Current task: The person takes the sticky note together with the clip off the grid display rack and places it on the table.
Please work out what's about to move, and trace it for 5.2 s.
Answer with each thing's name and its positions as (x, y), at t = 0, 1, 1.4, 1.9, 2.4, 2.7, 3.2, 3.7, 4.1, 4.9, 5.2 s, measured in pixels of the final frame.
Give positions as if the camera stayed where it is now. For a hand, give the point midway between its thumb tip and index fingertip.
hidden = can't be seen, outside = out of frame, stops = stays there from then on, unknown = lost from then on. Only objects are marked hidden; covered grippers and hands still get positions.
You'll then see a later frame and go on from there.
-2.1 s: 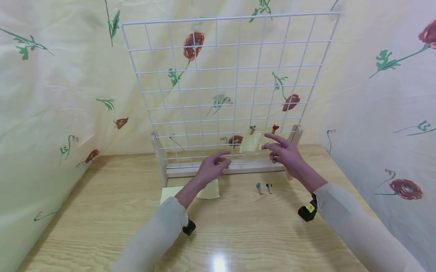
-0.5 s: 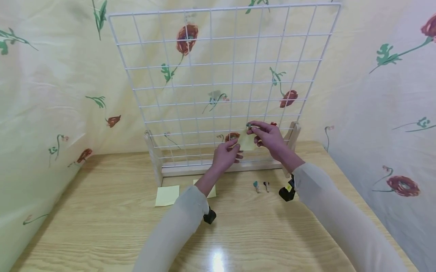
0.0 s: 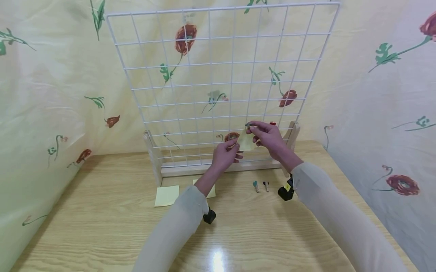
yellow sticky note: (247, 141) (247, 140) (247, 141) (247, 141) (245, 143) (242, 145) (237, 152) (233, 158) (232, 164) (233, 176) (233, 179)
gray-green mini clothespin: (248, 128) (248, 126) (248, 127) (249, 122) (252, 122) (253, 124) (256, 131) (259, 140) (260, 146) (267, 161) (269, 166)
left hand: (246, 141) (246, 141) (245, 141) (244, 141) (241, 144) (238, 148) (235, 156) (231, 162) (231, 167) (231, 178) (231, 180)
right hand: (256, 126) (255, 126) (254, 126) (255, 120) (258, 121) (259, 123) (261, 130) (265, 138) (266, 145) (274, 160) (275, 165)

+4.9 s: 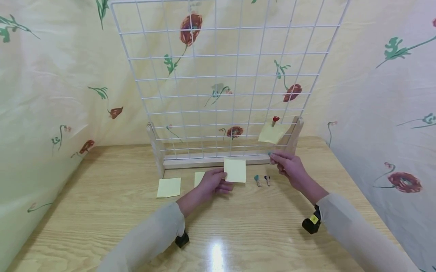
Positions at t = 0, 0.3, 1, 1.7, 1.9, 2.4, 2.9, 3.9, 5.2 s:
yellow sticky note: (235, 171) (235, 173) (234, 177) (235, 179) stops
gray-green mini clothespin: (270, 156) (272, 161) (274, 176) (275, 178) stops
left hand: (233, 172) (234, 174) (233, 177) (232, 178) (233, 178) (233, 178) (233, 178) (242, 162) (263, 136)
right hand: (277, 156) (278, 160) (279, 172) (280, 174) (281, 174) (282, 172) (282, 171) (286, 152) (284, 121)

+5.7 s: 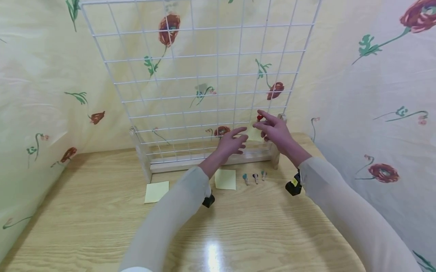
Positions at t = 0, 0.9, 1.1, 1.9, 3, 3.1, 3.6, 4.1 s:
yellow sticky note: (255, 132) (257, 134) (258, 135) (256, 138) (230, 147) (226, 148) (203, 154) (178, 162)
red heart mini clothespin: (259, 119) (258, 119) (259, 119) (261, 116) (261, 127) (262, 128) (263, 136) (264, 144)
left hand: (254, 131) (256, 133) (256, 134) (253, 138) (227, 148) (223, 149) (200, 155) (175, 164)
right hand: (264, 117) (265, 116) (265, 116) (267, 114) (267, 126) (267, 127) (268, 135) (269, 143)

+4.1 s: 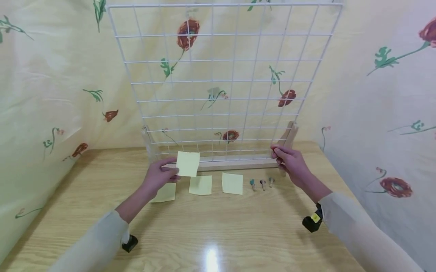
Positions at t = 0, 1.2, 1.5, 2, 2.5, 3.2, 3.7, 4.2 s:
yellow sticky note: (187, 164) (147, 181) (142, 189) (139, 194) (134, 195) (136, 198) stops
red heart mini clothespin: (274, 150) (278, 167) (278, 172) (277, 179) stops
left hand: (184, 166) (142, 184) (138, 191) (135, 196) (130, 198) (133, 196) stops
right hand: (280, 149) (284, 165) (284, 170) (283, 177) stops

